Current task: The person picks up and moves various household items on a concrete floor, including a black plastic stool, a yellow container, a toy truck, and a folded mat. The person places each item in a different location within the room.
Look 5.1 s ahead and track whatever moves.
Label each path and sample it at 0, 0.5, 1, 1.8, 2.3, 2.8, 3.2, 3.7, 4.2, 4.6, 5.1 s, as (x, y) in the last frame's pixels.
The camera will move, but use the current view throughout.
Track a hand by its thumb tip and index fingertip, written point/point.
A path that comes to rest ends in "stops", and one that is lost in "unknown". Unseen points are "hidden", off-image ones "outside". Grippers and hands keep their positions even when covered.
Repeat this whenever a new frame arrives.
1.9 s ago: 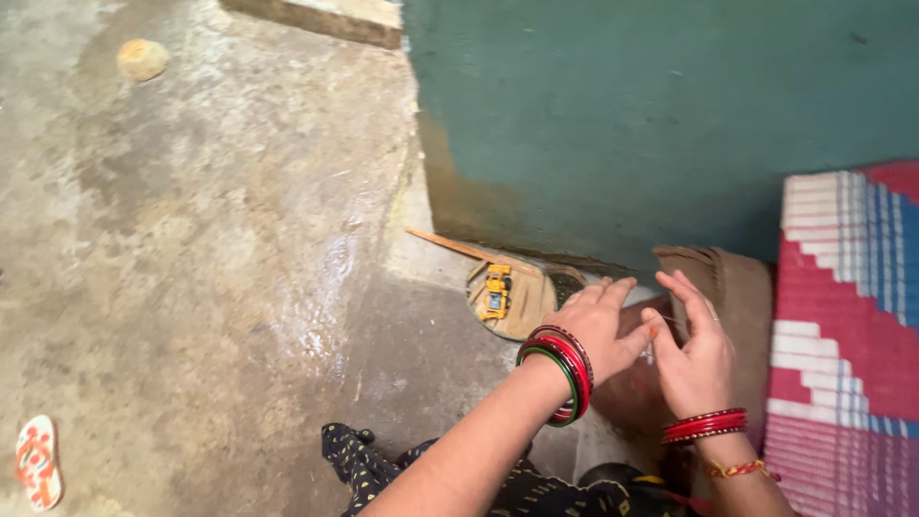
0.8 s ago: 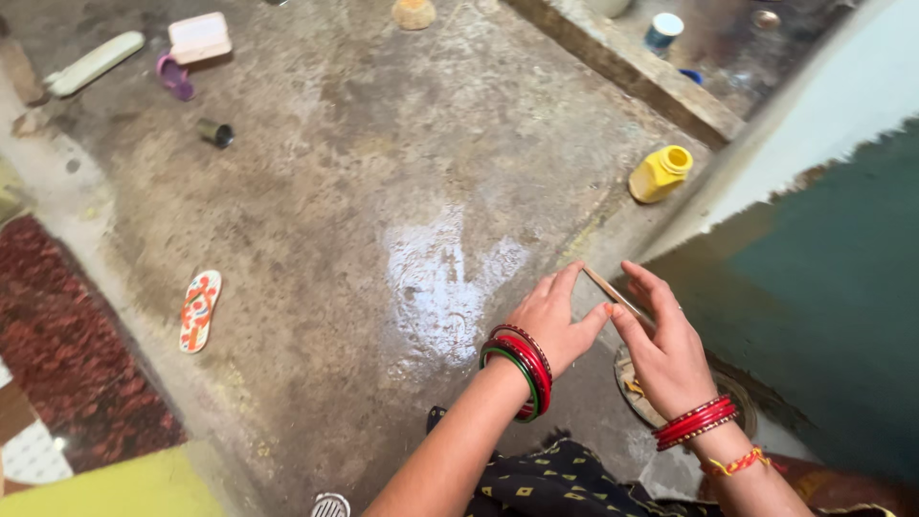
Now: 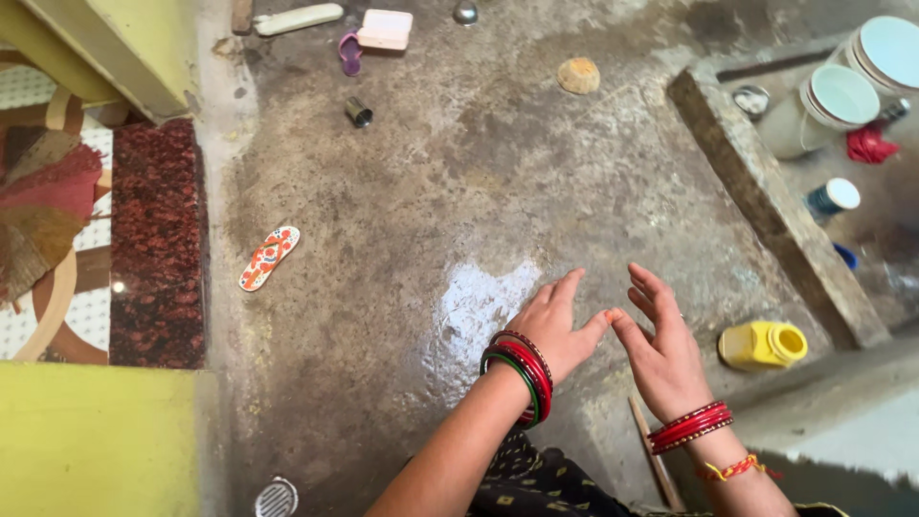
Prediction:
left hand: (607, 318)/(573, 266) (545, 235)/(516, 196) (446, 131)/(434, 107) outside outside outside outside outside outside outside outside
right hand: (614, 315)/(634, 267) (553, 237)/(572, 193) (453, 138)/(473, 104) (447, 6)/outside outside outside outside outside outside outside outside

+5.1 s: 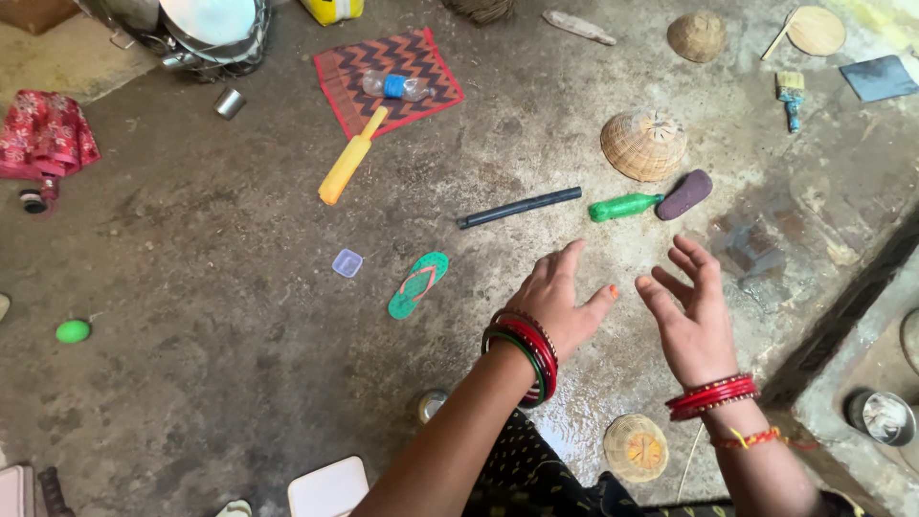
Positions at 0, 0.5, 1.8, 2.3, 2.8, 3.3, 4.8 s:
red zigzag woven mat: (388, 80) (388, 80) (388, 80) (388, 80) (388, 80) (388, 80) (392, 207)
left hand: (614, 291)/(574, 235) (610, 238)/(570, 194) (566, 82)/(557, 62) (540, 37)/(539, 27) (528, 24)/(528, 17) (525, 24)/(522, 20) (477, 218)/(470, 200)
right hand: (642, 286)/(680, 241) (646, 233)/(677, 197) (612, 113)/(646, 99) (594, 62)/(625, 55) (563, 39)/(596, 34) (557, 50)/(586, 47) (498, 212)/(519, 200)

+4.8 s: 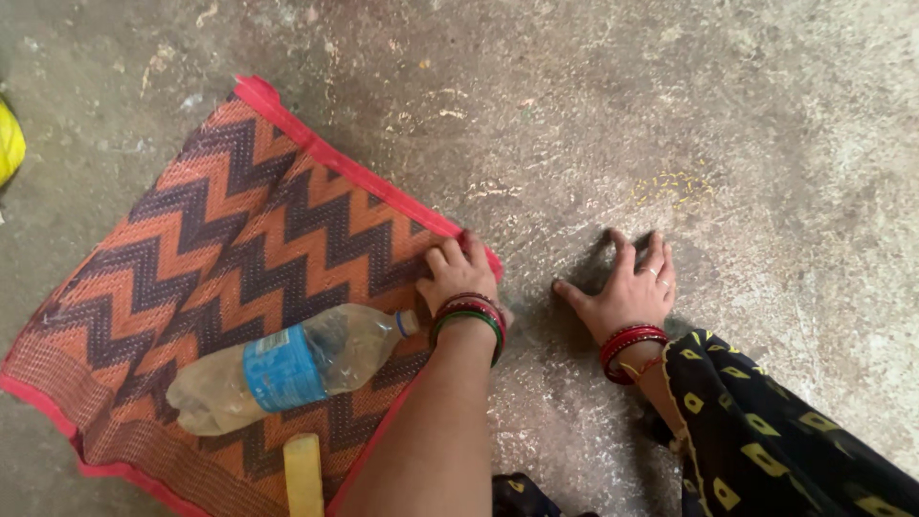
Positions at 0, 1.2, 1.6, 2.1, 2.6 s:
red zigzag woven mat: (244, 302) outside hidden hidden hidden
clear plastic bottle with blue label: (284, 369) (421, 152) (441, 14) stops
right hand: (558, 287)/(617, 231) outside unknown

